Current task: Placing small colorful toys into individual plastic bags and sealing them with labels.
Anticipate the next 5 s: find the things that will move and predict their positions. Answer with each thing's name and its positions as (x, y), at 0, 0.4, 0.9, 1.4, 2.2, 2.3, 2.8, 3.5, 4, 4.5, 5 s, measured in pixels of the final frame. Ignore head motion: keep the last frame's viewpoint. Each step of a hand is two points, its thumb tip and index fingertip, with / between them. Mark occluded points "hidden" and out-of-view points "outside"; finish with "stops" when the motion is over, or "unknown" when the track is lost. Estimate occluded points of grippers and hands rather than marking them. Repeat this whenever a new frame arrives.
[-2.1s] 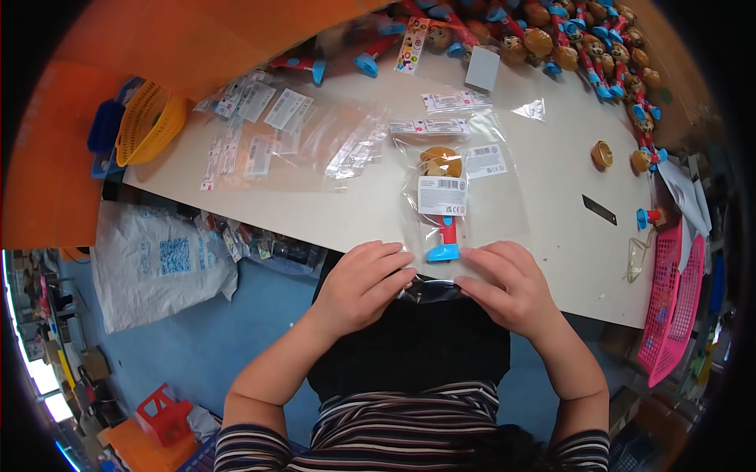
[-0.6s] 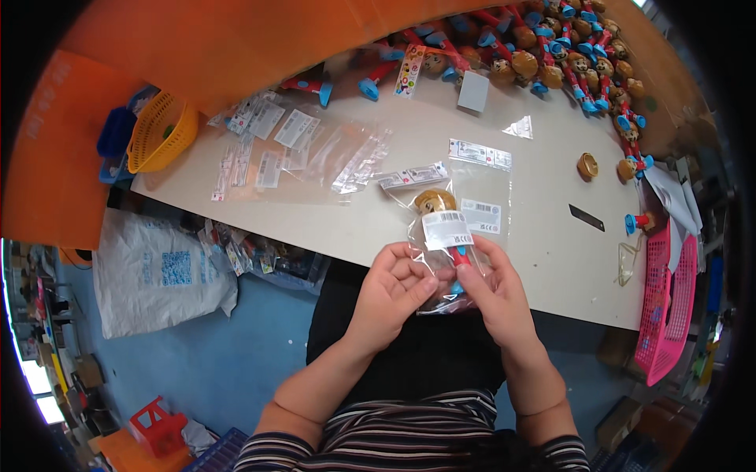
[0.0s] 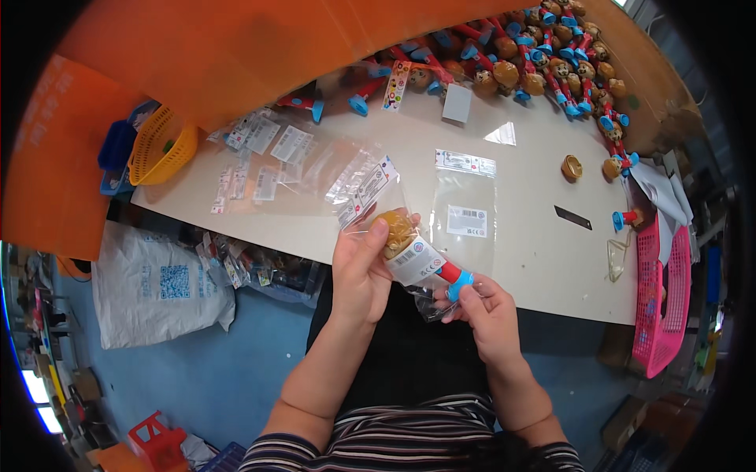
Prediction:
toy figure packed in a clear bag: (412, 254) (417, 252) (425, 260) (428, 251) (425, 229) (429, 227) (441, 215) (417, 210) (151, 174) hidden hidden
clear plastic bag with white label: (465, 212) (465, 212) (465, 212) (465, 212) (465, 212) (465, 212) (465, 212) (465, 212) (469, 210) (450, 216) (449, 205)
left hand: (373, 221)/(379, 199) (385, 224)/(388, 210) (376, 222)/(401, 203) (388, 219)/(407, 200) (416, 202)/(396, 187) (418, 195)/(394, 182) (417, 185)/(406, 174) (407, 182)/(402, 172) (128, 168)/(131, 166) (168, 246)/(182, 234) (440, 265)/(440, 234)
right hand: (459, 290)/(449, 271) (441, 298)/(456, 275) (471, 290)/(448, 277) (453, 304)/(452, 269) (459, 273)/(460, 243) (457, 264)/(447, 250) (465, 263)/(461, 241) (458, 251)/(451, 233) (449, 272)/(457, 233) (438, 283)/(441, 242) (479, 259)/(479, 244)

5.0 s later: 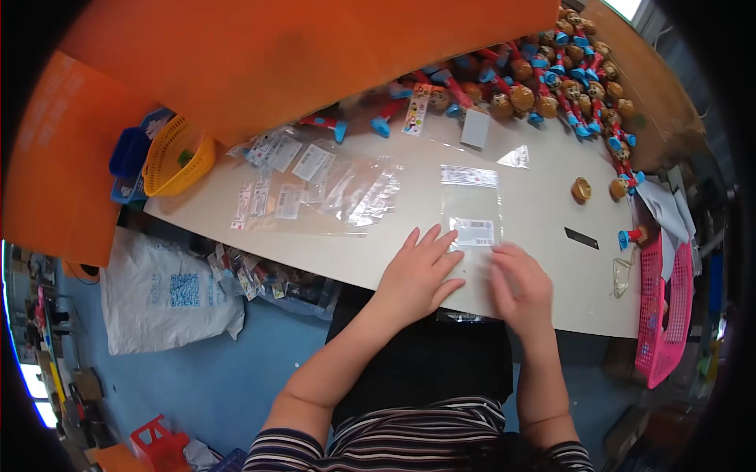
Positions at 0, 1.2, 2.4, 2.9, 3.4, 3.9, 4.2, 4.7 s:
clear plastic bag with white label: (470, 230) (481, 242) (475, 226) (456, 212) (429, 213) (440, 212) (439, 231) (473, 224)
red toy figure with brown head and blue base: hidden hidden hidden (566, 108) (519, 264) (516, 260) (501, 275) (511, 269)
left hand: (459, 286)/(460, 256) (476, 319)/(481, 305) (463, 299)/(463, 289) (459, 274)/(460, 267) (469, 262)/(467, 258) (485, 267)/(484, 261) (492, 267)/(494, 258) (502, 282)/(505, 274)
right hand: (496, 281)/(497, 267) (485, 298)/(475, 306) (563, 101)/(545, 77) (574, 122)/(576, 113) (525, 281)/(526, 265) (521, 280)/(523, 267) (502, 294)/(506, 281) (510, 287)/(517, 283)

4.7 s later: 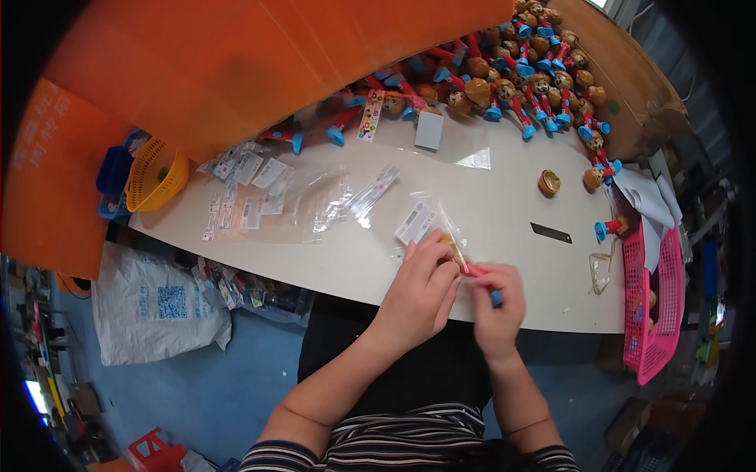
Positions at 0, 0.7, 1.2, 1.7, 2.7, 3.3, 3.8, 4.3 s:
clear plastic bag with white label: (413, 224) (412, 240) (411, 247) (418, 243) (416, 244) (437, 237) (428, 238) (427, 237)
red toy figure with brown head and blue base: (468, 268) (448, 285) (427, 259) (423, 250) (414, 249) (436, 242) (429, 244) (426, 241)
left hand: (455, 282)/(457, 273) (449, 299)/(447, 289) (451, 316)/(451, 305) (446, 320)/(448, 308) (441, 336)/(441, 329) (145, 171)/(151, 173) (278, 240)/(272, 235) (412, 320)/(420, 308)
right hand: (468, 287)/(473, 282) (462, 324)/(478, 307) (458, 305)/(477, 285) (448, 296)/(459, 274) (463, 301)/(457, 291) (478, 297)/(472, 290) (491, 302)/(492, 286) (472, 301)/(465, 293)

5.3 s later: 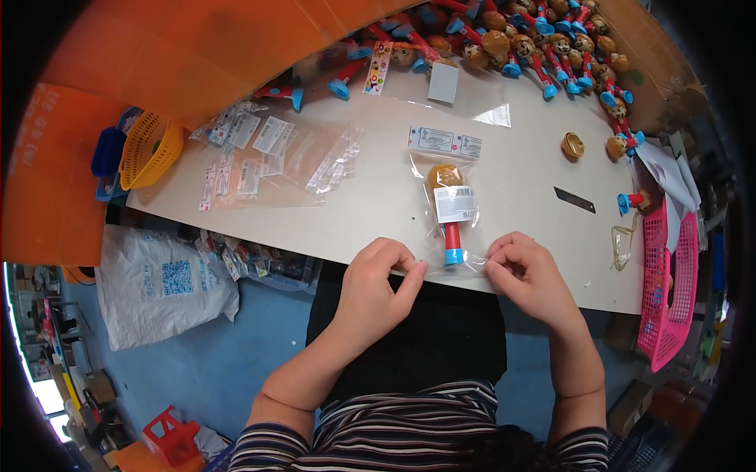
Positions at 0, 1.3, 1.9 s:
left hand: (420, 270)/(409, 267) (422, 275)/(422, 277) (426, 270)/(426, 274)

